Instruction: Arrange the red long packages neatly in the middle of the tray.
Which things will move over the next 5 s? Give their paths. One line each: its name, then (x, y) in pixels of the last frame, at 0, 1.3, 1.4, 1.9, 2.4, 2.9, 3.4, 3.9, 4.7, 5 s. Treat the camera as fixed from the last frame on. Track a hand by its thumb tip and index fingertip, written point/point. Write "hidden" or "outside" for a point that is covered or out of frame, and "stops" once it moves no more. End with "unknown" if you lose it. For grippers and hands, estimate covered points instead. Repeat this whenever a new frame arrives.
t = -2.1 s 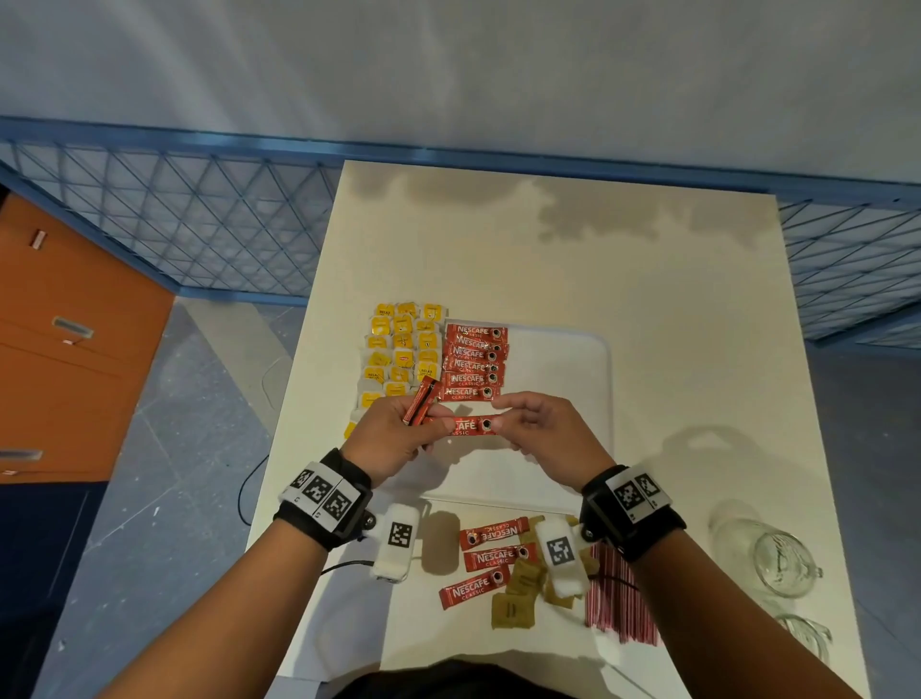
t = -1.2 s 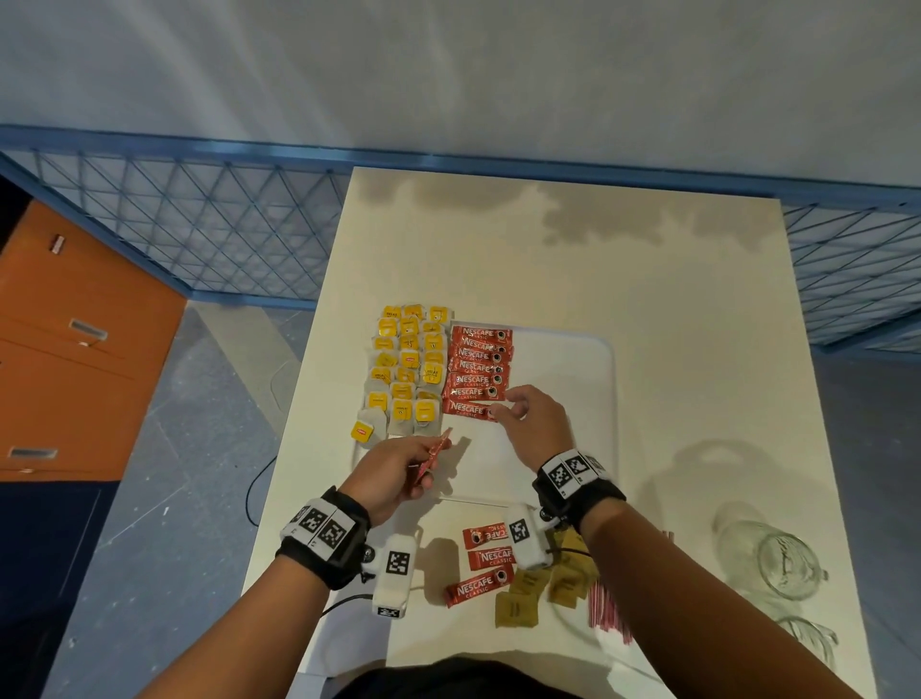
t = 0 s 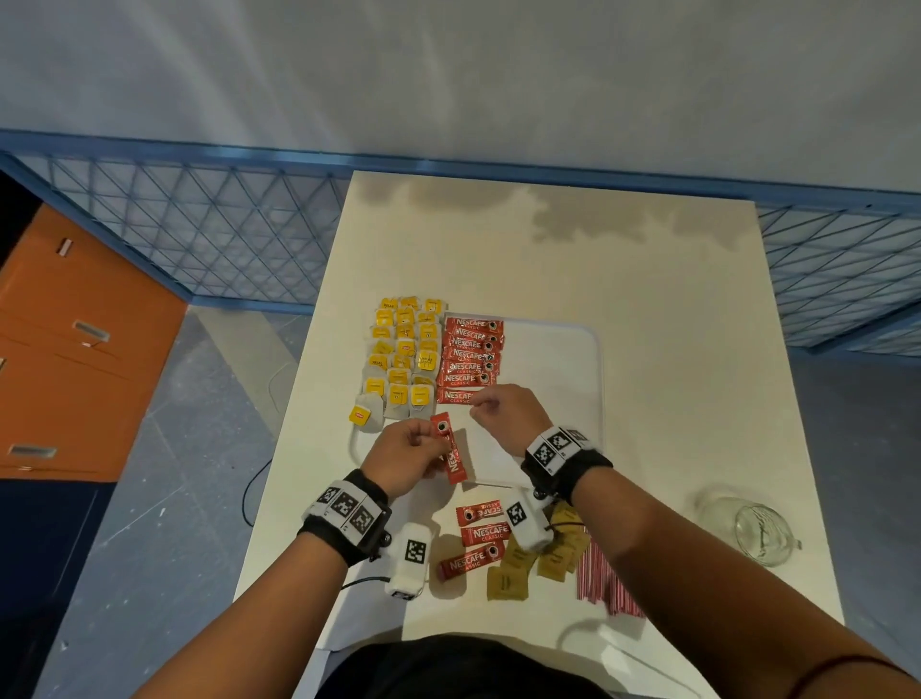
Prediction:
red Nescafe sachet: (449, 448) (448, 426) (447, 428) (458, 438) (465, 407) stops
red Nescafe sachet: (485, 510) (485, 510) (485, 510) (485, 510) (485, 510) (485, 510) (485, 510) (494, 518) (479, 498) (471, 475)
red Nescafe sachet: (489, 532) (489, 532) (489, 532) (489, 532) (489, 532) (489, 532) (489, 532) (494, 530) (477, 503) (469, 480)
red Nescafe sachet: (471, 561) (471, 561) (471, 561) (471, 561) (471, 561) (471, 561) (471, 561) (490, 544) (474, 507) (469, 484)
left hand: (444, 446)/(444, 443) (446, 434)/(449, 438) (447, 434)/(450, 436) (441, 433)/(449, 426) (436, 459)/(444, 459) (434, 488)/(443, 485) (470, 550)/(465, 502) (484, 543)/(485, 506) (472, 507)/(468, 515) (466, 485)/(462, 488)
right hand: (473, 410)/(469, 405) (463, 433)/(459, 438) (460, 437)/(458, 442) (483, 425)/(479, 432) (490, 405)/(491, 411) (485, 402)/(488, 417) (482, 487)/(481, 468) (501, 542)/(503, 513) (473, 498)/(480, 497) (485, 459)/(483, 471)

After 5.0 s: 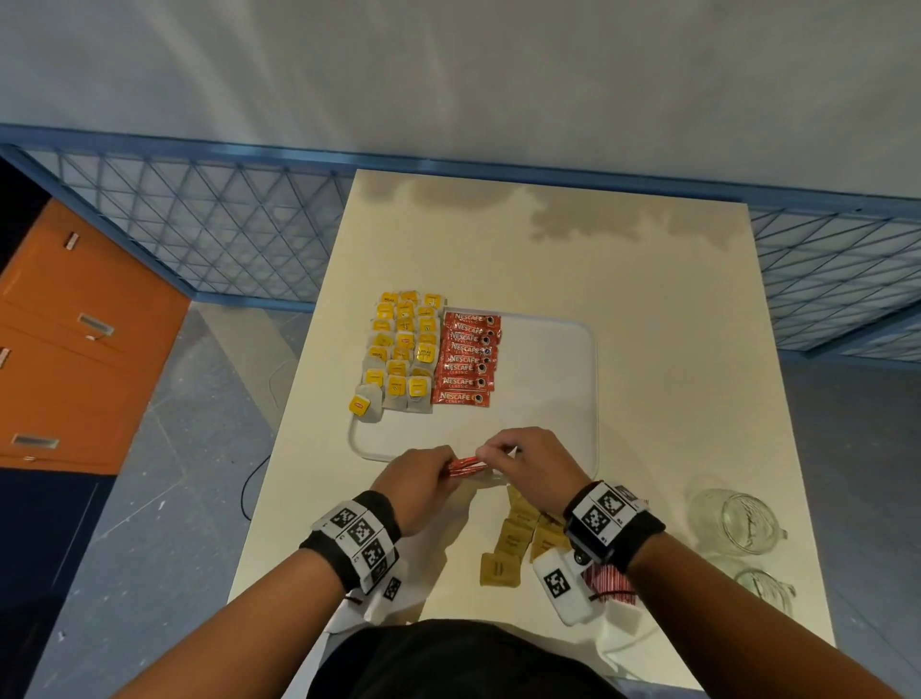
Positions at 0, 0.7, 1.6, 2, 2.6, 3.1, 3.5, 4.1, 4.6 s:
red Nescafe sachet: (466, 463) (478, 410) (486, 416) (490, 415) (461, 430) (456, 413) (459, 404) stops
red Nescafe sachet: (465, 467) (430, 411) (430, 400) (441, 401) (424, 392) (443, 382) (454, 381) (457, 381) (460, 395)
red Nescafe sachet: (465, 471) (422, 415) (418, 409) (423, 414) (407, 399) (427, 384) (437, 380) (438, 384) (428, 393)
left hand: (461, 472)/(457, 475) (446, 427)/(438, 436) (463, 425)/(456, 436) (460, 434)/(452, 447) (433, 421)/(416, 430) (434, 400)/(430, 401) (436, 388)/(432, 391) (462, 392)/(456, 397) (451, 394)/(449, 411)
right hand: (480, 446)/(478, 458) (502, 415)/(497, 403) (480, 425)/(482, 419) (482, 421)/(484, 422) (491, 425)/(488, 437) (480, 412)/(486, 431) (483, 404)/(492, 424) (475, 375)/(475, 378) (493, 379)/(485, 383)

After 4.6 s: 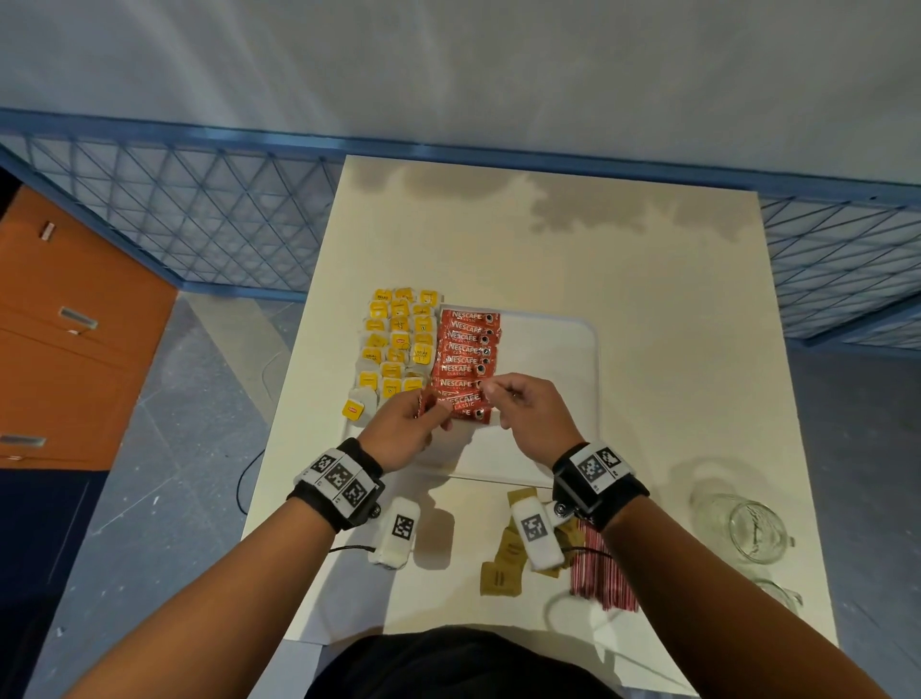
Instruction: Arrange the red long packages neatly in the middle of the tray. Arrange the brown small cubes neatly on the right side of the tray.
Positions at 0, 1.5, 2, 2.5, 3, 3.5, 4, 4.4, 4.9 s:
red Nescafe sachet: (459, 402) hidden hidden (456, 422) stops
red Nescafe sachet: (424, 401) (448, 428) (456, 419) (451, 430) (456, 439) stops
bunch of brown packets: (515, 545) (515, 545) (515, 545) (515, 545) (515, 545) (515, 545) (515, 545) (529, 542) (540, 551)
left hand: (449, 401)/(448, 419) (444, 436)/(443, 432) (434, 423)/(435, 414) (427, 427)/(431, 426) (436, 434)/(432, 436) (436, 425)/(429, 426) (482, 492)/(478, 476) (502, 559)/(519, 496) (511, 588)/(536, 504)
right hand: (493, 385)/(484, 388) (462, 422)/(463, 431) (486, 415)/(486, 425) (480, 424)/(484, 439) (482, 434)/(492, 452) (481, 431)/(495, 450) (515, 471)/(517, 457) (536, 527)/(541, 478) (545, 574)/(548, 505)

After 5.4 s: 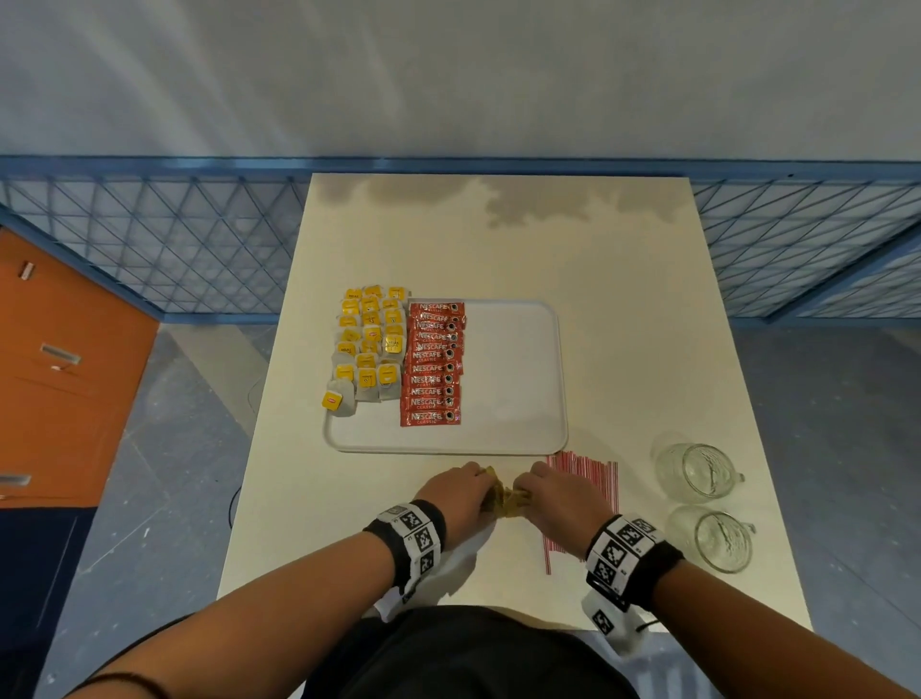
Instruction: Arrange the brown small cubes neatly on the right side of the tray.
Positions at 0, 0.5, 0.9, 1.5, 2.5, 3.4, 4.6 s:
bunch of brown packets: (502, 497) (484, 469) (470, 463) (455, 447) (442, 411) (426, 326) (411, 305)
brown square packet: hidden hidden hidden hidden hidden (459, 336) (478, 303)
left hand: (496, 509)/(491, 495) (478, 462)/(466, 463) (465, 453)/(476, 450) (456, 443)/(479, 432) (459, 389)/(475, 377) (455, 341)/(451, 333) (424, 323)/(424, 320)
right hand: (516, 502)/(519, 495) (510, 470)/(504, 464) (486, 469)/(480, 458) (468, 455)/(468, 441) (468, 405)/(469, 381) (463, 347)/(467, 353) (489, 310)/(483, 312)

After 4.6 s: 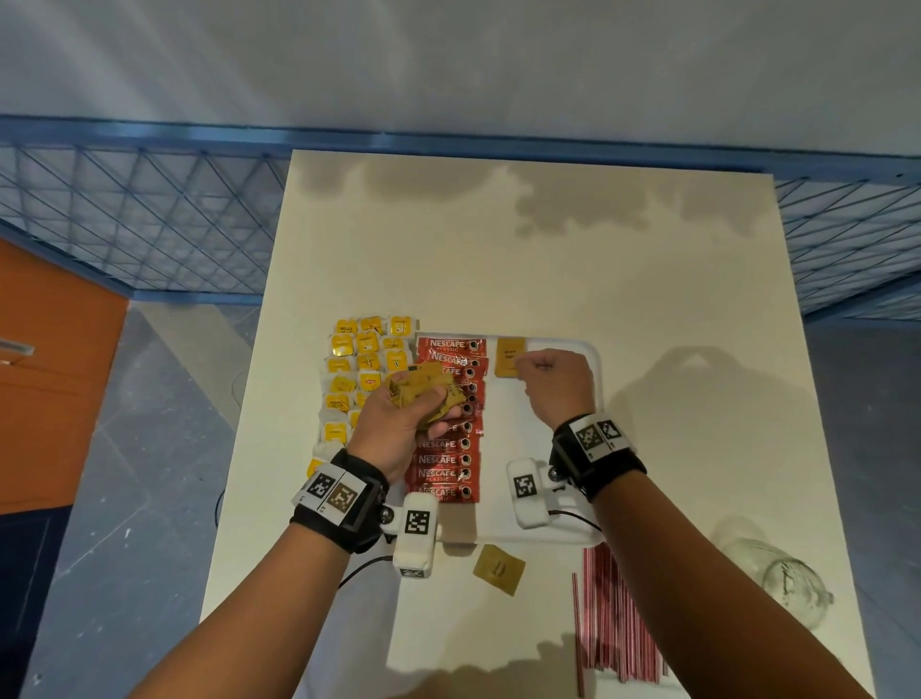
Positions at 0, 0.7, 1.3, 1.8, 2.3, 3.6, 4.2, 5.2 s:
bunch of brown packets: (427, 392) (427, 395) (434, 401) (443, 417) (447, 406) (444, 413) (445, 429) (439, 427)
brown square packet: hidden hidden (465, 398) (487, 412) (503, 382) (524, 359) stops
brown square packet: hidden hidden hidden hidden hidden hidden (476, 438) (497, 401)
left hand: (440, 386)/(438, 373) (441, 390)/(438, 380) (455, 399)/(444, 387) (473, 421)/(465, 407) (474, 405)/(479, 403) (456, 418)/(460, 400) (472, 443)/(464, 424) (433, 430)/(450, 411)
right hand: (521, 358)/(513, 360) (510, 358)/(512, 378) (476, 386)/(469, 414) (482, 420)/(481, 418) (515, 384)/(508, 387) (525, 360)/(522, 370) (484, 423)/(481, 431) (510, 387)/(511, 407)

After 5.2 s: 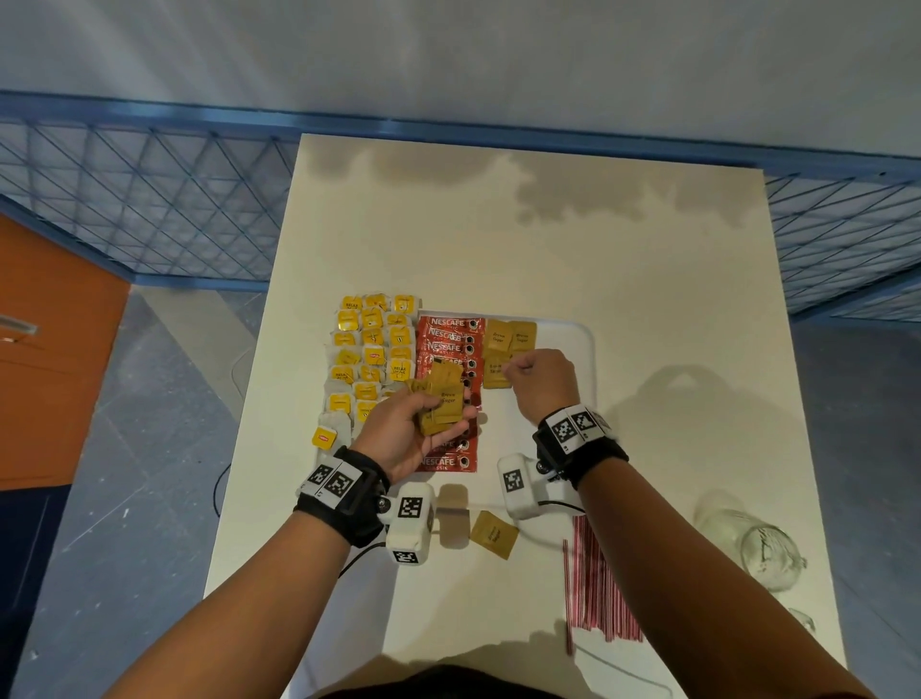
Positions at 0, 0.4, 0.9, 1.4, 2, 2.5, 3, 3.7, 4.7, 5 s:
bunch of brown packets: (440, 398) (442, 399) (441, 401) (440, 396) (445, 404) (447, 409) (452, 406) (454, 431) (444, 420) (439, 420)
brown square packet: hidden hidden hidden (462, 405) (484, 398) (523, 368) stops
brown square packet: hidden hidden hidden hidden hidden hidden hidden (474, 399) (487, 412) (498, 399)
left hand: (434, 400)/(451, 384) (444, 403)/(451, 385) (443, 406)/(446, 390) (448, 401)/(445, 383) (466, 411)/(473, 403) (452, 408)/(467, 398) (458, 410)/(461, 397) (453, 390)/(473, 402) (463, 415)/(464, 403) (453, 416)/(457, 398)
right hand: (508, 364)/(509, 383) (507, 363)/(506, 376) (510, 352)/(508, 333) (481, 371)/(473, 374) (490, 397)/(485, 398) (531, 359)/(529, 363) (529, 357)/(542, 361) (486, 405)/(484, 399) (499, 403)/(499, 415) (510, 394)/(506, 410)

